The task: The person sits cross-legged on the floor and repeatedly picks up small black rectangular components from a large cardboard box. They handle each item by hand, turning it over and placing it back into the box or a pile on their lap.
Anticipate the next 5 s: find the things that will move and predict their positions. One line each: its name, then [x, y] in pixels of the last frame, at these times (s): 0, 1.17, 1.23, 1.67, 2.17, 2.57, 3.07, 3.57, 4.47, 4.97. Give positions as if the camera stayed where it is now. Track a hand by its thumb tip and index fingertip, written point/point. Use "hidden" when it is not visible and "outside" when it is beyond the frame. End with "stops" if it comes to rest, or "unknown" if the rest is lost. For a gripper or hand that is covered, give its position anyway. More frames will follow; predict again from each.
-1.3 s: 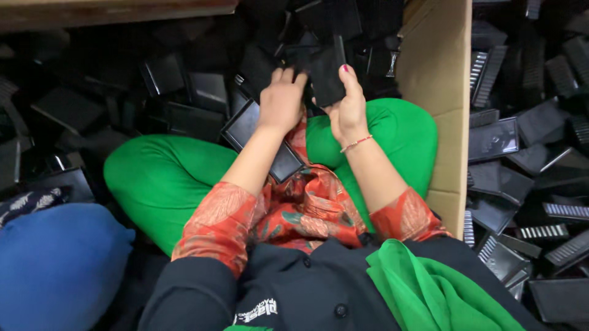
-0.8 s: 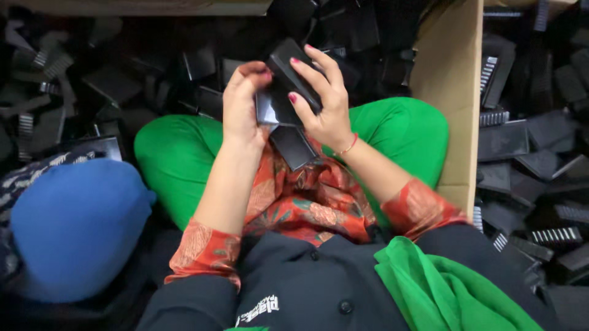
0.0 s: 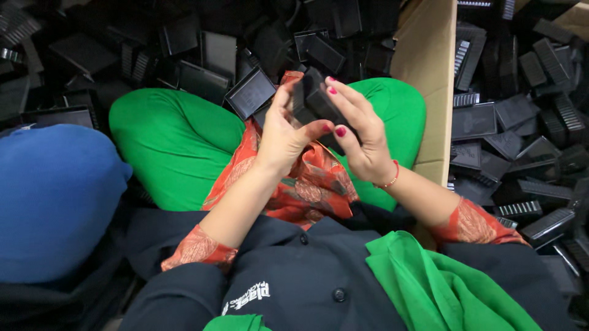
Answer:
black ribbed case half: [280, 128] [280, 128] [280, 128] [303, 127] [366, 89] [345, 92] [348, 82] [329, 100] [299, 141] [318, 107]
black plastic case half: [202, 83] [202, 83] [202, 83] [202, 83] [199, 82] [264, 81] [341, 129] [318, 119] [296, 149] [309, 110]
right hand: [337, 129]/[329, 93] [331, 110]/[330, 78] [330, 111]/[329, 83] [319, 128]/[315, 90] [376, 83]/[348, 75] [342, 103]/[344, 67] [342, 100]/[355, 59] [337, 112]/[328, 83] [305, 165]/[298, 129] [324, 126]/[318, 92]

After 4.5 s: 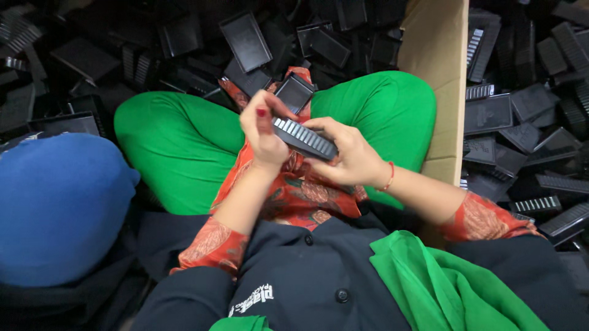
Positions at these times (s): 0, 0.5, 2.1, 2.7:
black ribbed case half: [305, 139] [324, 102] hidden hidden
black plastic case half: [302, 147] [314, 107] hidden hidden
shallow black plastic tray: [246, 41] [246, 41] [246, 41] [332, 131]
left hand: [265, 105]/[285, 114] [310, 106]/[296, 83] outside [310, 120]/[309, 106]
right hand: [311, 162]/[304, 126] [331, 122]/[324, 88] [336, 112]/[347, 64] [324, 135]/[310, 103]

